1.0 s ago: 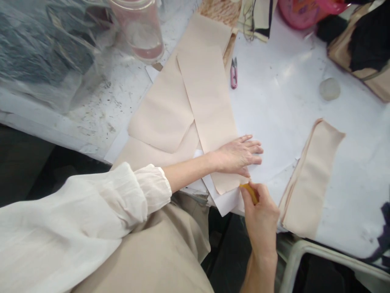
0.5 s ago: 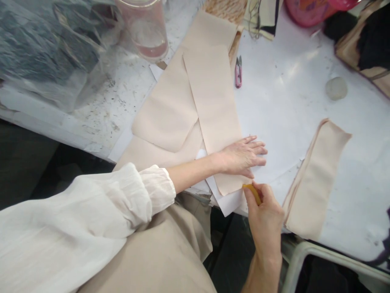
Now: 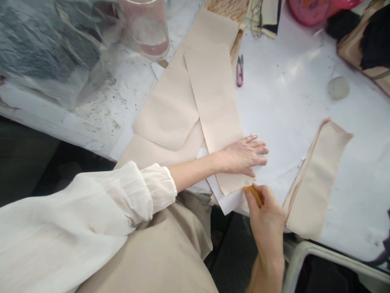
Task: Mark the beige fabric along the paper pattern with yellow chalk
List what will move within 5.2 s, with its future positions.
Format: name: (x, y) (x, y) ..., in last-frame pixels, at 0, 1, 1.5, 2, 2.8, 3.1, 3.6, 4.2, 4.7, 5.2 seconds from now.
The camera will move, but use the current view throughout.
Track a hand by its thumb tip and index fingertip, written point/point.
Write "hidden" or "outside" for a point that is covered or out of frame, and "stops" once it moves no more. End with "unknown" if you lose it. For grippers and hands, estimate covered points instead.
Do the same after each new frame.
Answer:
yellow tailor's chalk: (254, 195) (257, 189) (256, 189) (258, 194) (259, 186) (261, 204) (268, 212) (263, 235) (261, 240) (249, 234)
beige fabric strip: (218, 118) (218, 119) (219, 121) (219, 121) (217, 120) (218, 119) (219, 118) (218, 120) (222, 125) (224, 126)
left hand: (253, 175)/(262, 165) (256, 174)/(263, 166) (256, 175)/(263, 166) (255, 177)/(264, 166) (256, 175)/(263, 167) (255, 178)/(263, 167) (255, 176)/(263, 167) (254, 176)/(262, 167) (265, 169)/(269, 165) (248, 232)/(241, 228)
right hand: (247, 189)/(248, 191) (253, 184)/(250, 183) (253, 186)/(251, 181) (253, 190)/(253, 189) (257, 185)/(261, 182) (256, 199)/(258, 195) (261, 205)/(265, 199) (262, 234)/(262, 225) (270, 236)/(262, 223) (257, 233)/(250, 220)

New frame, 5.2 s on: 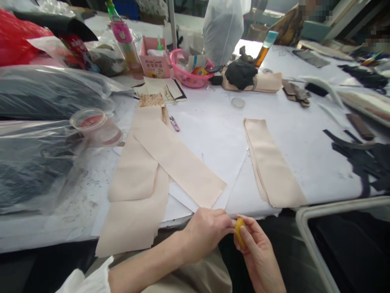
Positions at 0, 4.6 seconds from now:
beige fabric strip: (177, 159) (278, 163)
left hand: (235, 229)/(233, 231) (284, 133)/(275, 142)

